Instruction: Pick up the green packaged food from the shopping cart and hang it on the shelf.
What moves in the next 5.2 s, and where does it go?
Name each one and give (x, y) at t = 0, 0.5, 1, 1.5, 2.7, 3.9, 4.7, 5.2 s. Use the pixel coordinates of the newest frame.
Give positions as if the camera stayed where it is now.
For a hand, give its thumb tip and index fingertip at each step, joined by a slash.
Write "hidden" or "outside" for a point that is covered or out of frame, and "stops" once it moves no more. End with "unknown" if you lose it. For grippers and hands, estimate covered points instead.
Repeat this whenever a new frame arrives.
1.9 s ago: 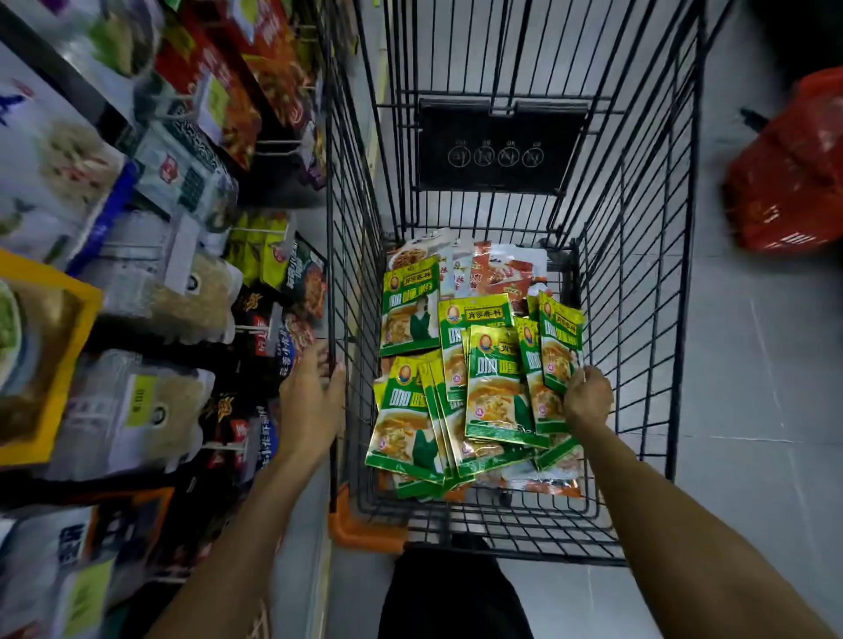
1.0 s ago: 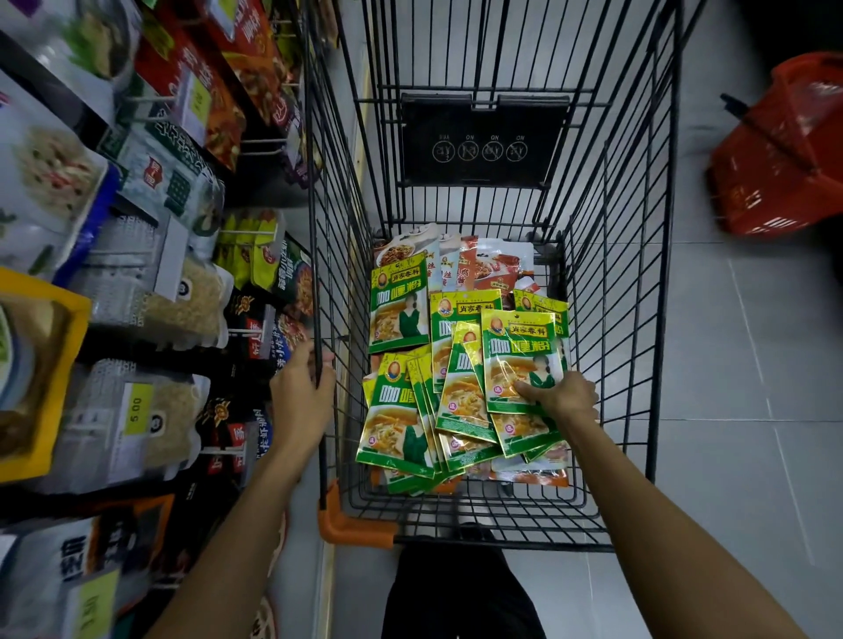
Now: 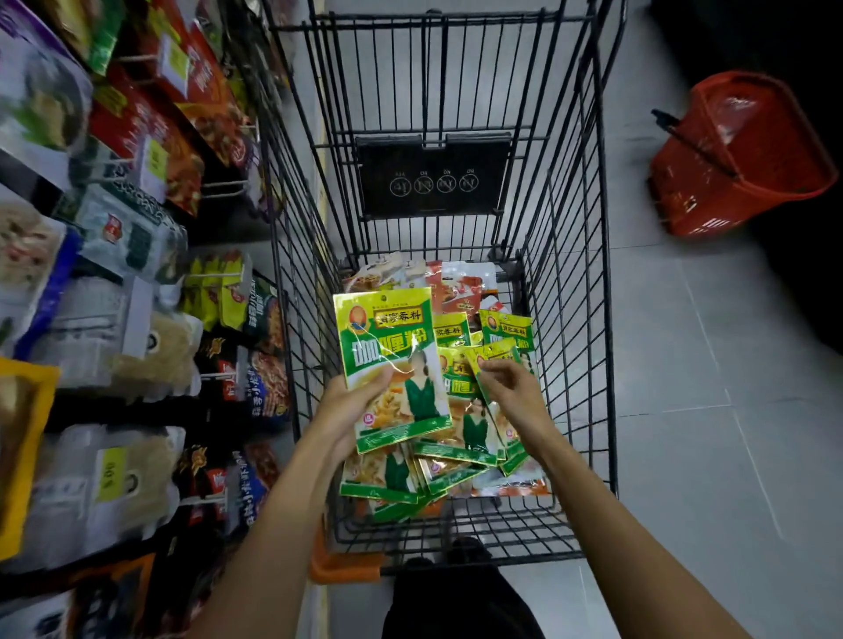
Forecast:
green curry powder packet: (393, 369) (373, 375) (341, 369) hidden hidden hidden hidden hidden
green curry powder packet: (503, 395) (504, 403) (500, 362) outside hidden hidden hidden hidden
left hand: (398, 372)/(380, 376) (380, 376)/(368, 379) (350, 376)/(340, 373) unknown
right hand: (481, 375)/(483, 368) (491, 410)/(529, 401) (498, 373)/(511, 373) (52, 234)/(169, 228) unknown

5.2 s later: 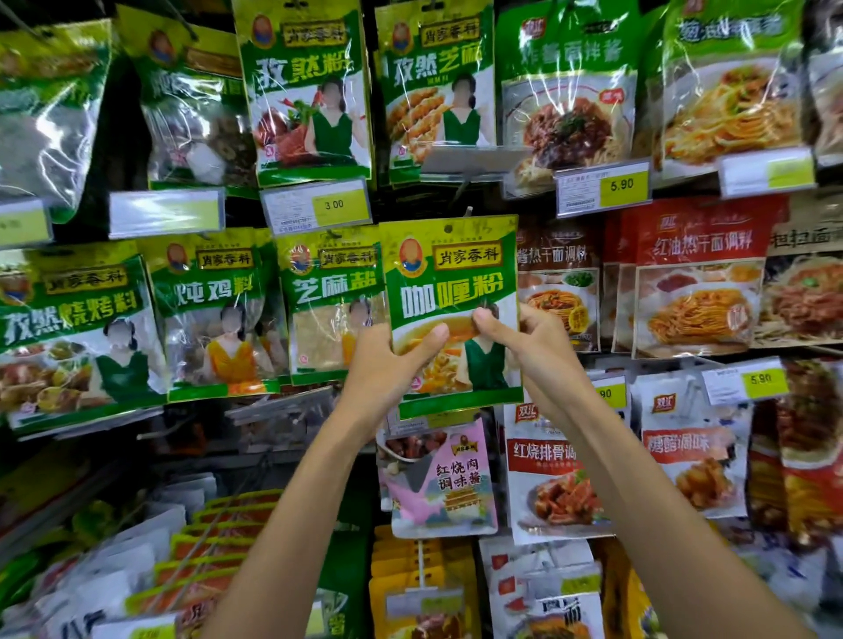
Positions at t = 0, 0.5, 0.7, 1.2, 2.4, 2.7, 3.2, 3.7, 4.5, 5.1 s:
green curry powder packet: (452, 314) (476, 286) (477, 283) (465, 283) hidden hidden hidden hidden hidden hidden
green curry powder packet: outside outside outside outside outside outside outside outside outside (747, 507)
left hand: (448, 327)/(442, 335) (345, 201)/(322, 168) (347, 206)/(325, 176) (344, 206)/(321, 175) outside outside outside outside outside (712, 491)/(720, 482)
right hand: (476, 311)/(470, 319) (492, 282)/(489, 293) (492, 277)/(491, 291) (475, 279)/(489, 289) outside outside outside outside outside outside

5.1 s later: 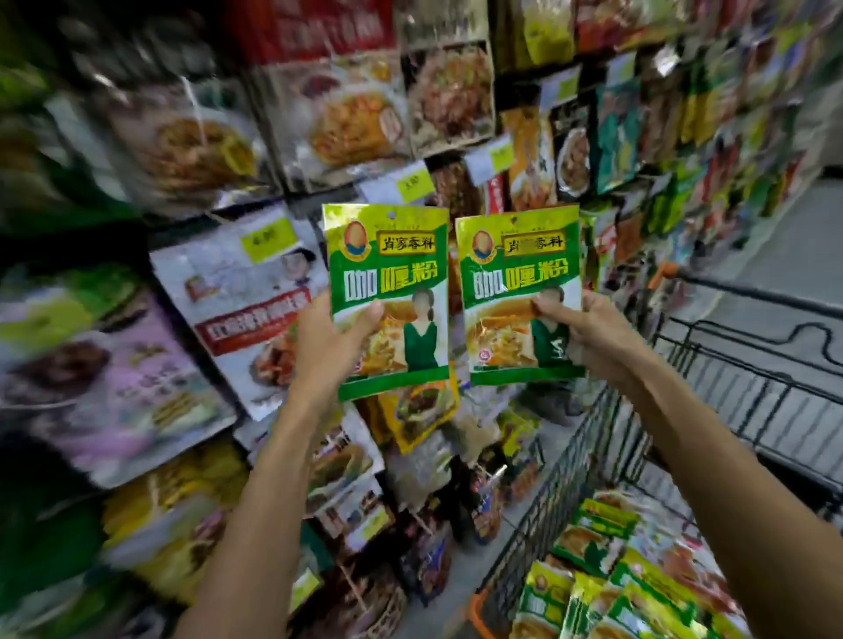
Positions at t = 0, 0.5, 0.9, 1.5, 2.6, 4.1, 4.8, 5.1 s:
green curry powder packet: (522, 295) (198, 144) (19, 121) (23, 121) hidden hidden hidden hidden
green curry powder packet: (389, 299) outside outside outside outside outside outside outside
left hand: (379, 297)/(378, 287) outside outside outside outside outside (118, 294)/(148, 290) (433, 419)/(443, 427)
right hand: (529, 296)/(527, 304) (208, 145)/(220, 161) (15, 114)/(27, 121) outside/(31, 126) outside (13, 74)/(25, 86) (314, 265)/(293, 285) (533, 443)/(520, 463)

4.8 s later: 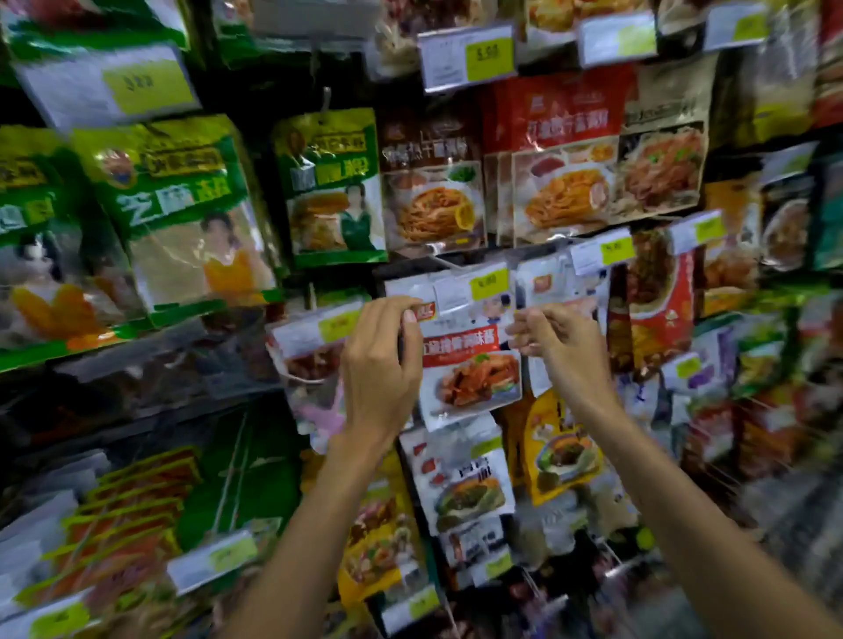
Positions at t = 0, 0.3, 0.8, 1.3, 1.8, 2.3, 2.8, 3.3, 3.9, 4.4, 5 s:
green curry powder packet: hidden outside outside outside outside outside outside (796, 398) (443, 206) (347, 187) (346, 184)
green curry powder packet: hidden outside outside outside outside outside (747, 595) (657, 356) (226, 174) (73, 177) (111, 172)
left hand: (405, 310)/(414, 310) (603, 473)/(610, 483) outside outside outside outside (744, 597)/(745, 587) (651, 356)/(647, 332) (231, 175)/(210, 148) (68, 180)/(45, 156) (113, 174)/(87, 152)
right hand: (529, 308)/(511, 321) (718, 533)/(699, 550) outside outside outside outside outside (809, 412)/(819, 436) (452, 219)/(461, 235) (349, 195)/(360, 205) (350, 187)/(370, 194)

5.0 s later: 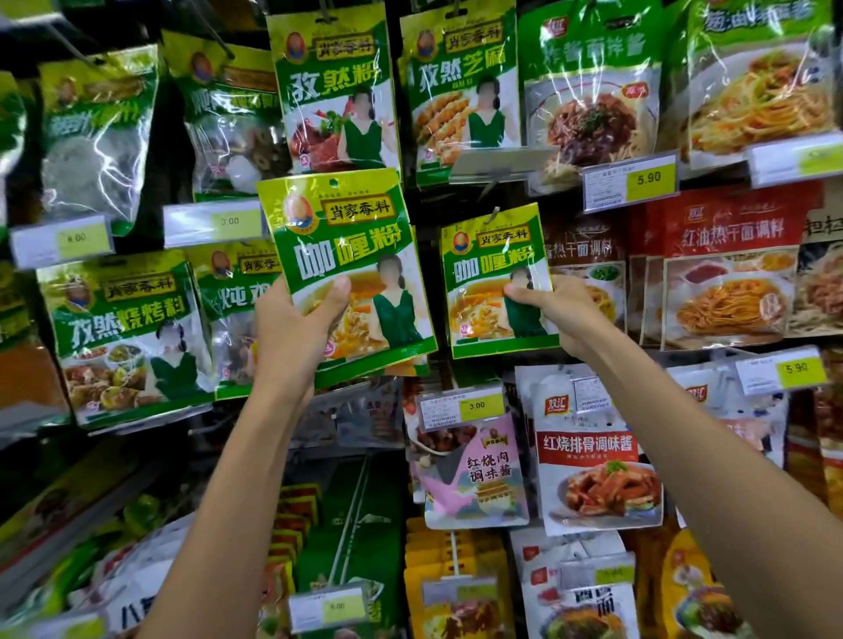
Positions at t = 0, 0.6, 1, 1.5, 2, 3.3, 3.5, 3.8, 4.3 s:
green curry powder packet: (499, 281) (490, 279) (518, 245) (518, 245) (518, 245) (518, 245) hidden hidden hidden
green curry powder packet: (348, 274) (370, 283) (453, 295) (504, 308) (506, 281) (491, 279) (486, 279) (486, 279) hidden
left hand: (349, 275)/(338, 261) (371, 286)/(361, 272) (448, 302)/(437, 290) (368, 234)/(358, 221) (374, 210)/(358, 185) (372, 210)/(357, 186) (375, 211)/(365, 182) (536, 328)/(536, 319) outside
right hand: (504, 285)/(517, 290) (503, 294)/(529, 298) (493, 271)/(476, 288) (523, 300)/(532, 319) (527, 270)/(532, 293) (506, 272)/(520, 290) (534, 287)/(537, 292) (628, 351)/(613, 361) outside

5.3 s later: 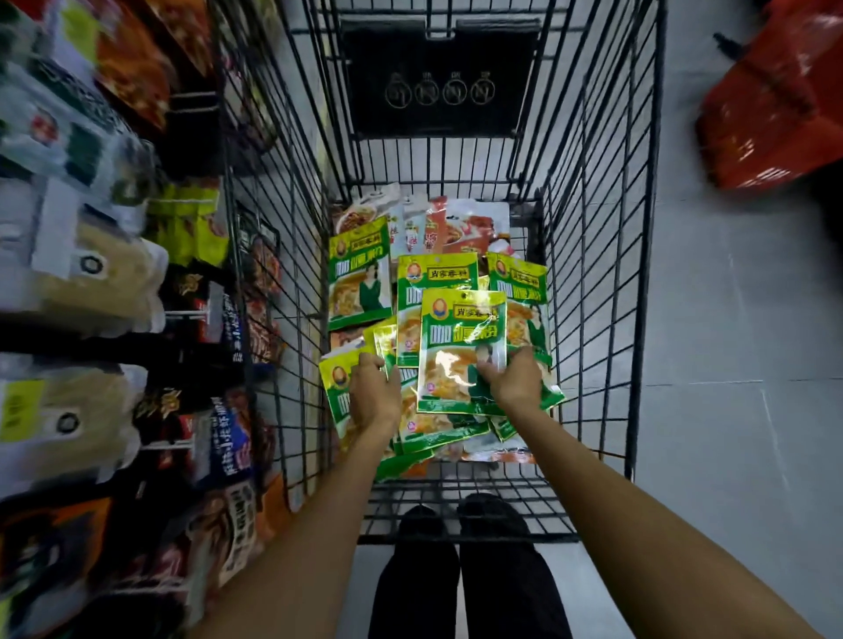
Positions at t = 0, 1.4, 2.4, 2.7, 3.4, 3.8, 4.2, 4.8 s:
green curry powder packet: (462, 350) (456, 227) hidden hidden hidden hidden hidden hidden
green curry powder packet: (385, 382) (272, 278) hidden hidden hidden hidden hidden hidden
left hand: (394, 366)/(383, 366) (288, 283)/(270, 276) unknown
right hand: (481, 359)/(510, 357) (467, 232)/(480, 241) unknown

